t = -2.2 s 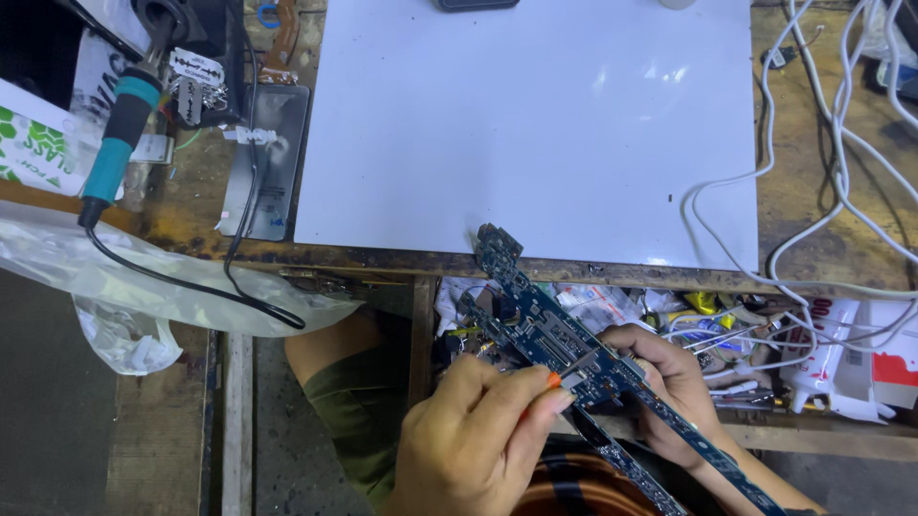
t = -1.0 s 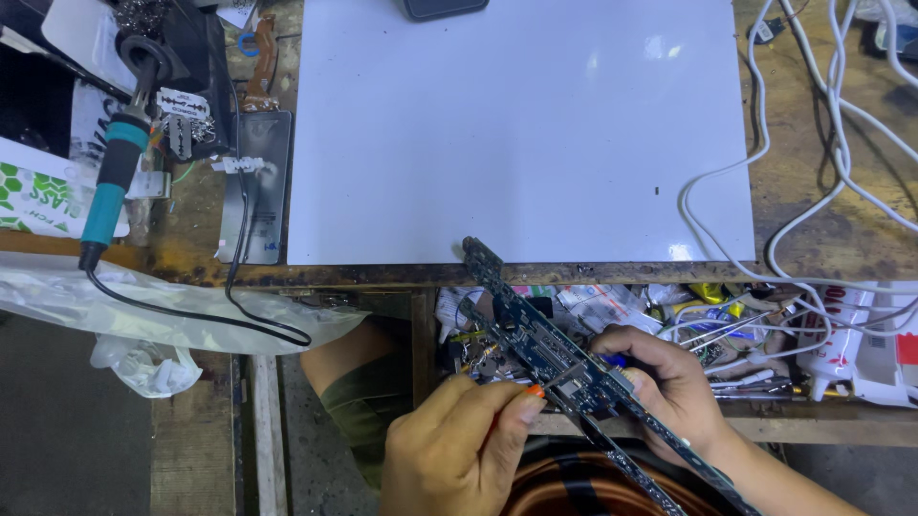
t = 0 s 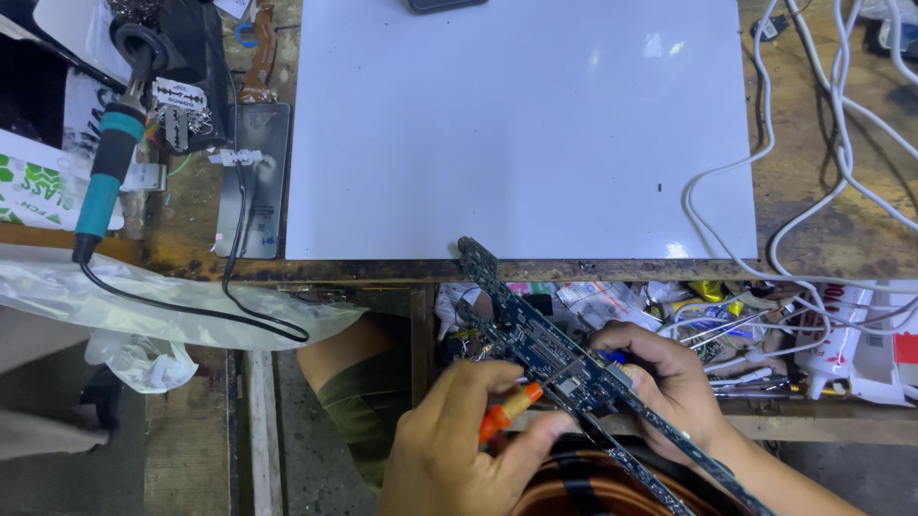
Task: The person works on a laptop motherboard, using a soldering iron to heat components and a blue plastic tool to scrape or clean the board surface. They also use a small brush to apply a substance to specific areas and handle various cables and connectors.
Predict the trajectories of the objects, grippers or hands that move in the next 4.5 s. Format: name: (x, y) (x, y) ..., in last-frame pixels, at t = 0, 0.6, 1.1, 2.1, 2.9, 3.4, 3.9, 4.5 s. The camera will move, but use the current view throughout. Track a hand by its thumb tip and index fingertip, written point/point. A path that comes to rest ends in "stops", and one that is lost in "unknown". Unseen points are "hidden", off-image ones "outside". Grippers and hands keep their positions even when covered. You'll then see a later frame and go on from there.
blue laptop motherboard: (585, 381) (585, 378) (585, 378) (583, 380) (599, 371) (597, 362) (602, 364) (584, 390)
small orange screwdriver: (522, 400) (532, 384) (533, 386) (523, 391) (399, 353) (401, 344) (403, 335) (452, 350)
left hand: (545, 407)/(516, 385) (538, 398)/(521, 375) (541, 405)/(522, 388) (541, 401)/(517, 389) (432, 326)/(415, 326) (357, 292)/(355, 240) (450, 316)/(433, 302) (509, 355)/(495, 342)
right hand: (629, 373)/(592, 357) (629, 372)/(593, 358) (628, 373)/(591, 357) (624, 370)/(590, 357) (622, 348)/(595, 334) (617, 338)/(595, 333) (618, 335)/(592, 333) (626, 341)/(594, 333)

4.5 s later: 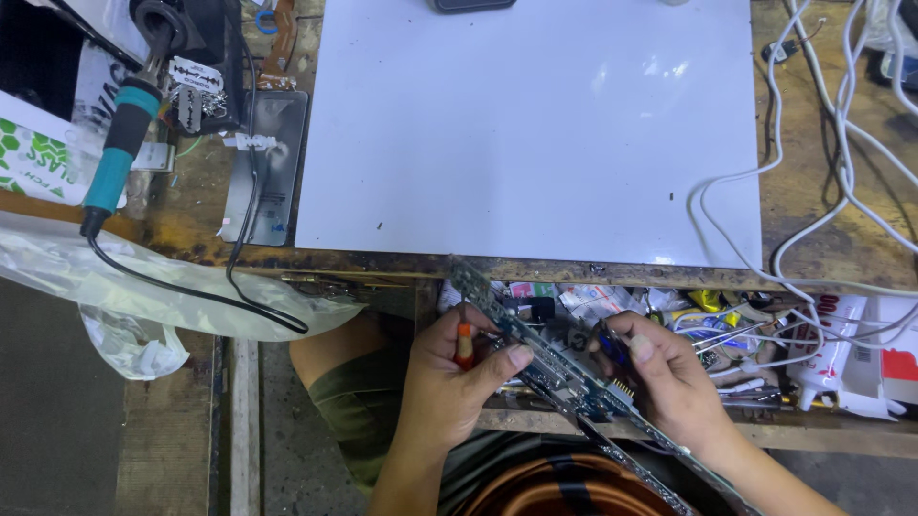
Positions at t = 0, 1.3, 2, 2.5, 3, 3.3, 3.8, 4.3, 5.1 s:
blue laptop motherboard: (591, 390) (608, 379) (545, 293) (578, 234) (593, 230) (586, 228) (594, 217) (594, 207) (601, 199)
small orange screwdriver: (465, 341) (450, 361) (396, 353) (388, 351) (382, 348) (373, 351) (361, 344) (354, 334) (356, 327)
blue-handled cutting pliers: (614, 347) (850, 399) (839, 444) (810, 353) (827, 333) (825, 329) (844, 327) (849, 338) hidden
left hand: (521, 350)/(507, 336) (492, 348)/(481, 362) (400, 373)/(428, 343) (472, 330)/(483, 314) (419, 324)/(426, 317) (414, 326)/(416, 318) (404, 316)/(407, 301) (402, 298)/(402, 295) (392, 302)/(391, 311)
right hand: (635, 344)/(601, 336) (883, 490)/(802, 417) (760, 416)/(771, 379) (772, 333)/(791, 332) (786, 326)/(818, 317) (780, 344)/(815, 310) (791, 329)/(838, 307) (790, 330)/(820, 299) (905, 425)/(906, 404)

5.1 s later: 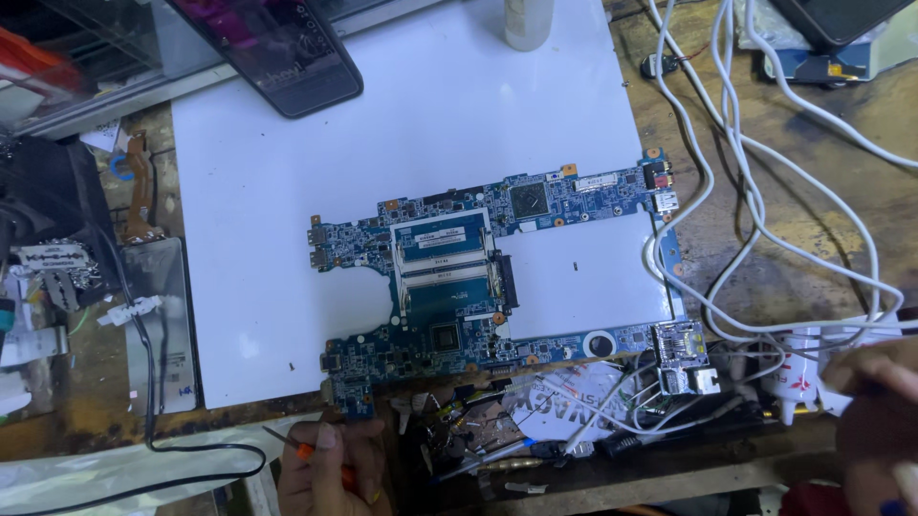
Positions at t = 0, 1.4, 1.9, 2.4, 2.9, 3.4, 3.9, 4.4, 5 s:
blue laptop motherboard: (495, 280) (495, 280) (495, 280) (495, 280) (495, 280) (486, 271) (510, 273) (545, 216) (590, 399)
small orange screwdriver: (310, 454) (481, 449) (473, 458) (491, 447) stops
blue-handled cutting pliers: hidden (610, 484) (581, 469) (527, 490) (503, 514) outside outside outside outside
left hand: (327, 431)/(331, 438) (481, 453)/(476, 439) (468, 470)/(461, 442) outside/(503, 470) outside/(493, 495) outside outside outside outside/(460, 515)
right hand: (875, 392)/(870, 366) outside/(578, 475) outside/(550, 469) outside/(507, 481) (552, 508)/(529, 412) (534, 383)/(527, 342) (591, 395)/(533, 294) (660, 286)/(581, 223) (693, 440)/(589, 374)

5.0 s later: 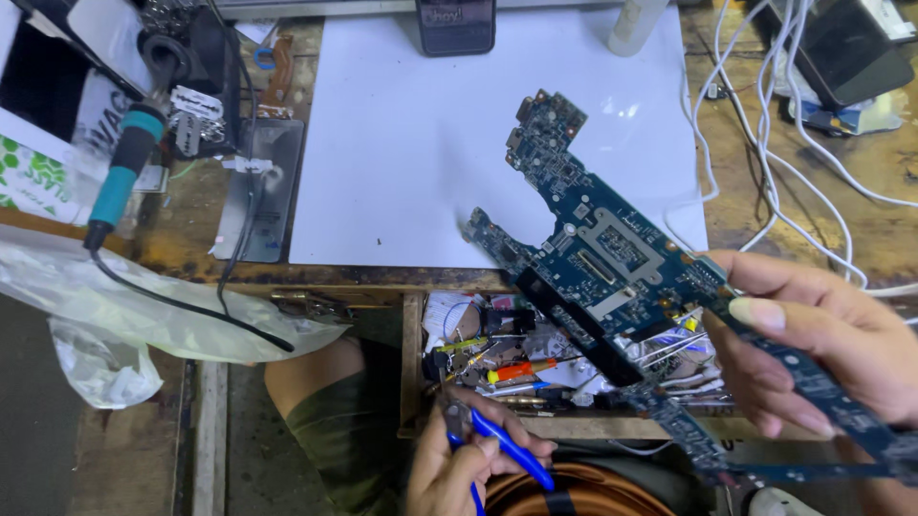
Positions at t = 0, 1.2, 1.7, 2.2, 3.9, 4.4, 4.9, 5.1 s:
blue laptop motherboard: (645, 315) (660, 313) (665, 308) (665, 292) (613, 256) (657, 243) (650, 237) (655, 235)
blue-handled cutting pliers: (485, 444) (463, 327) (533, 321) stops
left hand: (487, 438)/(493, 409) (481, 332)/(467, 300) (468, 334)/(450, 321) outside (434, 7)/(421, 16) (447, 318)/(438, 327) (461, 317)/(461, 306) (494, 347)/(480, 345)
right hand: (758, 306)/(668, 274) (767, 323)/(770, 361) (741, 311)/(747, 354) (764, 277)/(726, 313) (666, 304)/(688, 238) (724, 265)/(744, 209) (715, 258)/(744, 202) (721, 261)/(739, 200)

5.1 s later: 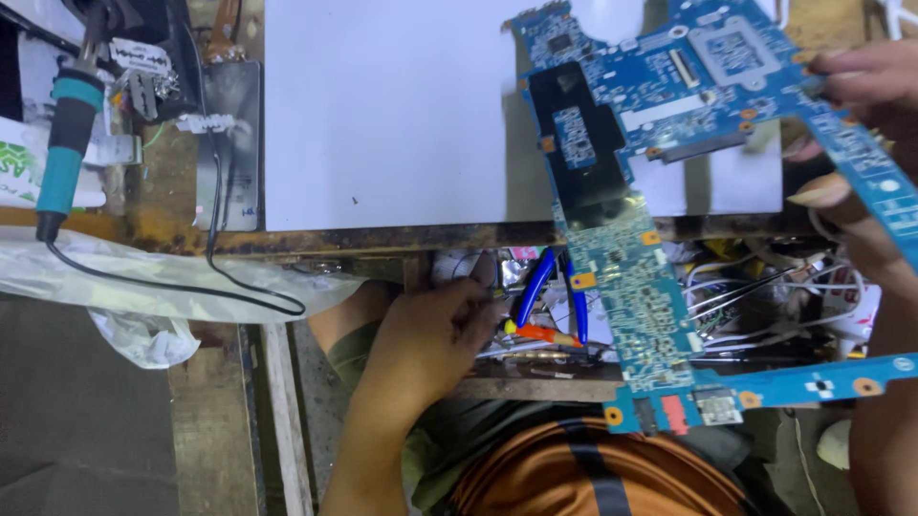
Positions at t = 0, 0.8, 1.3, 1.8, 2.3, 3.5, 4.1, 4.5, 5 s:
blue laptop motherboard: (703, 158) (715, 159) (696, 151) (697, 149) (695, 151) (697, 154) (689, 163) (652, 195) (625, 272)
thin metal scalpel: hidden hidden hidden hidden hidden hidden hidden (404, 352) (554, 407)
left hand: (496, 309)/(483, 306) (567, 356)/(552, 342) (633, 416)/(588, 378) (663, 381)/(668, 322) (573, 345)/(575, 306) (608, 309)/(607, 288) (556, 357)/(566, 331) (445, 338)/(441, 325) (551, 427)/(539, 408)
right hand: (797, 190)/(837, 95) (800, 183)/(837, 89) (781, 180)/(841, 89) (791, 166)/(851, 82) (787, 169)/(843, 62) (793, 169)/(851, 68) (783, 185)/(845, 78) (728, 225)/(789, 127) (673, 345)/(737, 224)

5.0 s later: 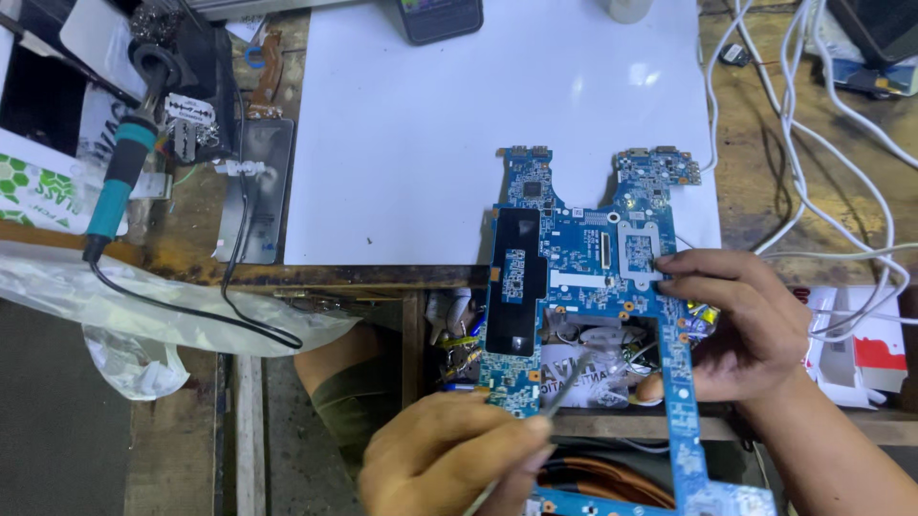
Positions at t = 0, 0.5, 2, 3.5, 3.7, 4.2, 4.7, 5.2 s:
blue laptop motherboard: (595, 315) (594, 309) (580, 302) (497, 254) (500, 263) (491, 219) (478, 212) (473, 210)
thin metal scalpel: (538, 423) (624, 331) (598, 307) (455, 465) (441, 422) (455, 373) (473, 309) (466, 288)
left hand: (535, 442)/(526, 422) (610, 395)/(625, 348) (590, 328)/(579, 324) (446, 463)/(445, 466) (434, 443)/(437, 438) (361, 330)/(352, 316) (461, 314)/(455, 316) (458, 292)/(449, 308)
right hand: (636, 377)/(681, 279) (631, 375)/(675, 281) (611, 371)/(653, 288) (514, 342)/(550, 272) (512, 350)/(554, 262) (562, 309)/(571, 260) (544, 291)/(523, 210) (541, 282)/(515, 216)

